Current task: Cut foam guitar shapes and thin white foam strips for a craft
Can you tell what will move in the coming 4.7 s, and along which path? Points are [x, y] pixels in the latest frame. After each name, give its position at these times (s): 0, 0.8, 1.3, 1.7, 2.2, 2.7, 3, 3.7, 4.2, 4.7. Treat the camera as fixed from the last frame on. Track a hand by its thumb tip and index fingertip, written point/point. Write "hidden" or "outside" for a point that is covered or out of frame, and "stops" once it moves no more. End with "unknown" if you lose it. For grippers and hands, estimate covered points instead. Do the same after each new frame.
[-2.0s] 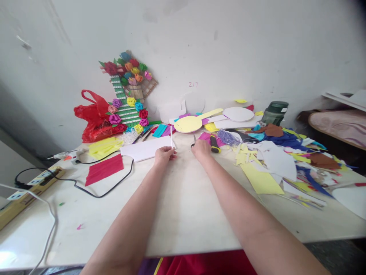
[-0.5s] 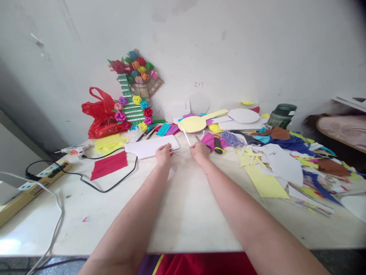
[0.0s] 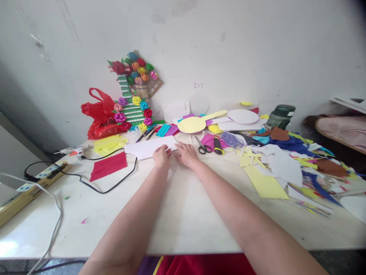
black-handled scissors: [202, 147] [202, 147] [202, 147] [202, 147] [202, 147] [200, 142] [200, 143] [191, 139] [182, 148] [179, 150]
long white foam sheet: [150, 148] [155, 142] [157, 135] [149, 128] [157, 130] [152, 135] [150, 136] [144, 136] stops
left hand: [166, 146]/[165, 146] [157, 147]/[151, 147] [154, 143]/[153, 145] [162, 141]/[160, 143] [172, 143]/[171, 142] [173, 143]/[170, 141] [170, 143]/[168, 141] [166, 143]/[162, 140] stops
right hand: [176, 152]/[176, 145] [177, 153]/[174, 147] [180, 152]/[175, 148] [180, 150]/[177, 146] [182, 143]/[183, 147] [200, 145]/[201, 144] [199, 149]/[199, 147] [189, 143]/[190, 139] [176, 146]/[179, 149] [172, 147]/[176, 152]

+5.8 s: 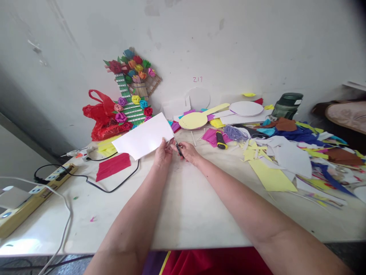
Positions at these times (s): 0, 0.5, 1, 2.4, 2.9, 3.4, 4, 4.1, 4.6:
right hand: [172, 147]/[176, 149] [172, 147]/[175, 149] [172, 148]/[175, 150] [172, 148]/[175, 146] [173, 149]/[177, 144] [173, 149]/[178, 141] [173, 149]/[179, 140] stops

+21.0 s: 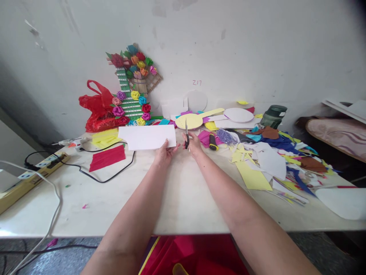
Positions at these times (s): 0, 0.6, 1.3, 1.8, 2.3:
black-handled scissors: [187, 136] [179, 139] [178, 141] [175, 140] [171, 141]
thin white foam strip: [188, 140] [181, 142] [181, 144] [180, 141] [183, 139]
left hand: [168, 139]/[168, 138] [176, 140]/[181, 144] [181, 142]/[182, 140] [177, 137]/[178, 137] [175, 143]/[174, 141]
right hand: [182, 133]/[185, 132] [175, 142]/[176, 141] [179, 142]/[177, 138] [179, 142]/[178, 138] [181, 139]/[181, 138]

